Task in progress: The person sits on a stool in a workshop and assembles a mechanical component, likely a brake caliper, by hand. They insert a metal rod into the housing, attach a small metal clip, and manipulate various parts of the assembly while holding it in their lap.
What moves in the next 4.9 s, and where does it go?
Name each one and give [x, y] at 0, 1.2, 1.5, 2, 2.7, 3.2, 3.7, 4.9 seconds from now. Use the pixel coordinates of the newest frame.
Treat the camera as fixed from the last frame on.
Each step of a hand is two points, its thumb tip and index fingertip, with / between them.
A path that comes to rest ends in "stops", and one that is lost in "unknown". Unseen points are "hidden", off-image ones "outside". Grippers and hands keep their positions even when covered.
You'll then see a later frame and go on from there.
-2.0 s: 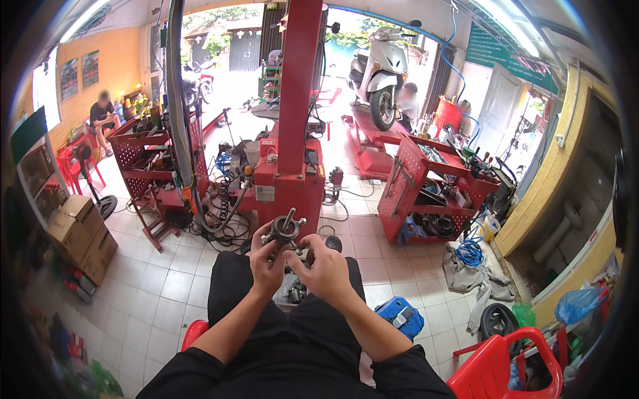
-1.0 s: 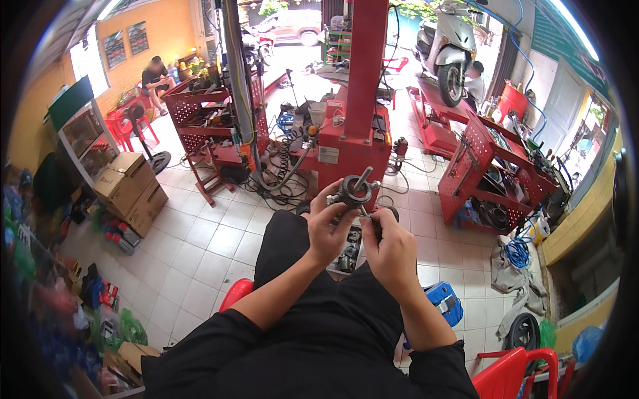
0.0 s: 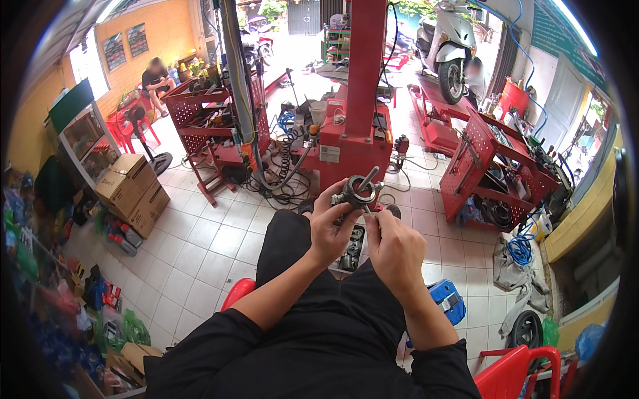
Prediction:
cylindrical metal puller assembly with center rod and side bolts: [357, 195] [353, 194] [345, 200] [347, 204] [360, 205] stops
left hand: [361, 214]/[358, 205] [352, 211]/[351, 203] [351, 217]/[346, 205] [345, 217]/[347, 208] [364, 215]/[363, 212] stops
right hand: [368, 223]/[381, 224] [363, 227]/[371, 223] [364, 233]/[371, 228] [367, 240]/[376, 231] [369, 221]/[380, 214] [367, 224]/[379, 215] [371, 228]/[383, 216] [373, 224]/[384, 222]

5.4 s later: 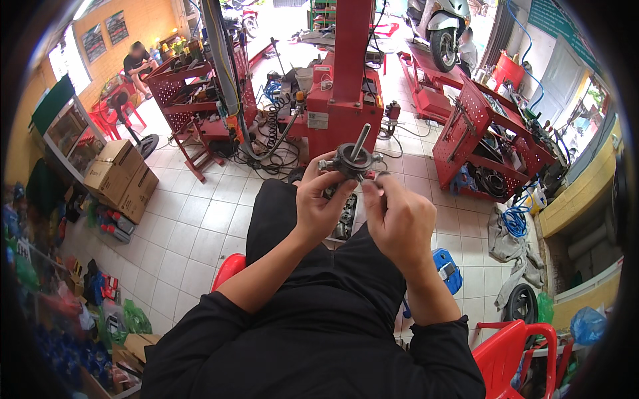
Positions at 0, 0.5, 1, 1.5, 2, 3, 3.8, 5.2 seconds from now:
left hand: [354, 184]/[354, 173] [355, 186]/[355, 174] [354, 185]/[355, 174] [354, 186]/[354, 173] [352, 194]/[351, 180] [352, 198]/[353, 183] [352, 198]/[354, 184] [350, 194]/[353, 179]
right hand: [365, 192]/[379, 187] [361, 195]/[377, 195] [361, 194]/[378, 190] [363, 190]/[380, 198] [363, 199]/[378, 201] [359, 209]/[376, 206] [359, 209]/[375, 204] [357, 204]/[368, 203]

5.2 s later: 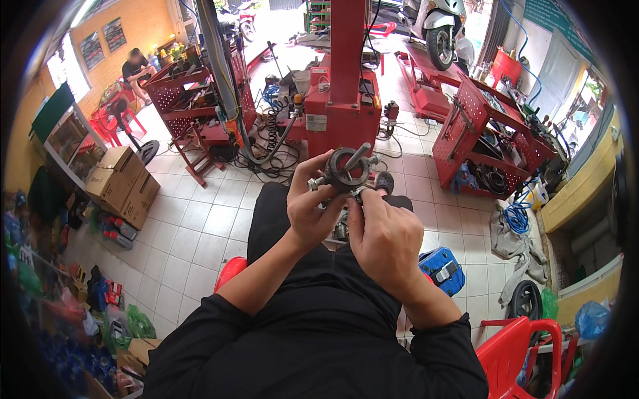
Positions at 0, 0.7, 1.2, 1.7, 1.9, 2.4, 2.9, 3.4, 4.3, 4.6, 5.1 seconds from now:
cylindrical metal puller assembly with center rod and side bolts: [345, 173] [339, 169] [338, 174] [337, 175] [338, 177] [352, 178] [365, 169] [367, 171] [365, 170] [365, 175] [363, 180]
left hand: [346, 195]/[348, 180] [340, 176]/[343, 170] [332, 174]/[340, 164] [322, 170]/[335, 163] [324, 170]/[336, 162] [333, 157]/[345, 154] [341, 159]/[341, 157] [336, 167]/[340, 158] [335, 179]/[339, 166] [331, 175]/[341, 160] [329, 184]/[334, 168]
right hand: [352, 204]/[364, 203] [359, 200]/[360, 174] [350, 204]/[348, 179] [347, 211]/[342, 180] [344, 213]/[345, 207] [331, 199]/[360, 151] [348, 195]/[383, 138] [359, 195]/[385, 138] [362, 195]/[382, 136] [368, 192]/[386, 138] [367, 194]/[380, 140]

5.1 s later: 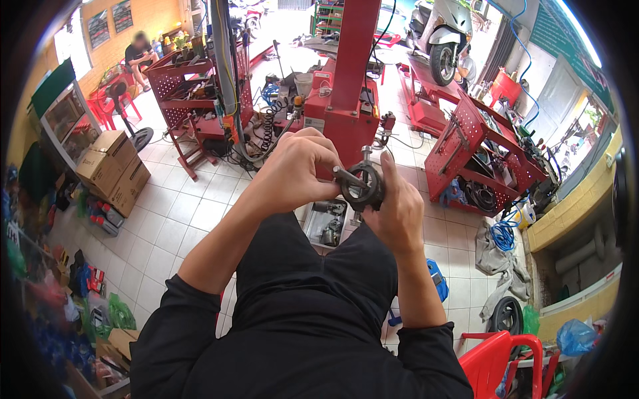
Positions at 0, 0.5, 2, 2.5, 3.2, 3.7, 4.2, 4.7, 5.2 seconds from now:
cylindrical metal puller assembly with center rod and side bolts: [364, 188] [356, 174] [304, 173] [302, 171] [307, 171] [307, 170] [307, 171] [315, 177] [326, 177]
left hand: [331, 189]/[338, 174] [335, 175]/[336, 164] [302, 160]/[309, 170] [298, 160]/[308, 169] [300, 162]/[312, 167] [299, 162]/[313, 168] [303, 161]/[312, 170] [318, 169]/[319, 174] [337, 170]/[336, 173]
right hand: [365, 202]/[385, 151] [357, 196]/[376, 142] [315, 252]/[316, 253] [315, 249]/[319, 247] [308, 246]/[308, 249] [308, 248]/[309, 251] [305, 248]/[307, 249] [314, 205]/[313, 207] [341, 176]/[340, 174]

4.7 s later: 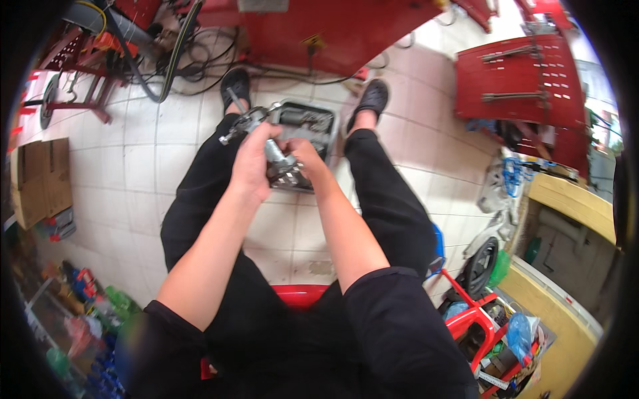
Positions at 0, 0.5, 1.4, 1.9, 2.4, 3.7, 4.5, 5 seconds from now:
cylindrical metal puller assembly with center rod and side bolts: [269, 148] [294, 205] [291, 319] [283, 299] [279, 298] [282, 297] [285, 297] [279, 347]
small thin metal rod: hidden hidden hidden hidden [306, 321] [306, 319] [309, 320] [312, 356]
left hand: [274, 127]/[276, 129] [322, 191]/[320, 187] [311, 322]/[319, 308] [299, 301]/[304, 289] [293, 300]/[298, 289] [300, 300]/[301, 289] [300, 299]/[301, 289] [302, 348]/[295, 345]
right hand: [277, 149]/[275, 150] [332, 220]/[330, 206] [325, 362]/[320, 351] [312, 345]/[303, 332] [333, 324]/[323, 317] [329, 320]/[327, 317] [317, 322]/[305, 318] [323, 363]/[331, 348]

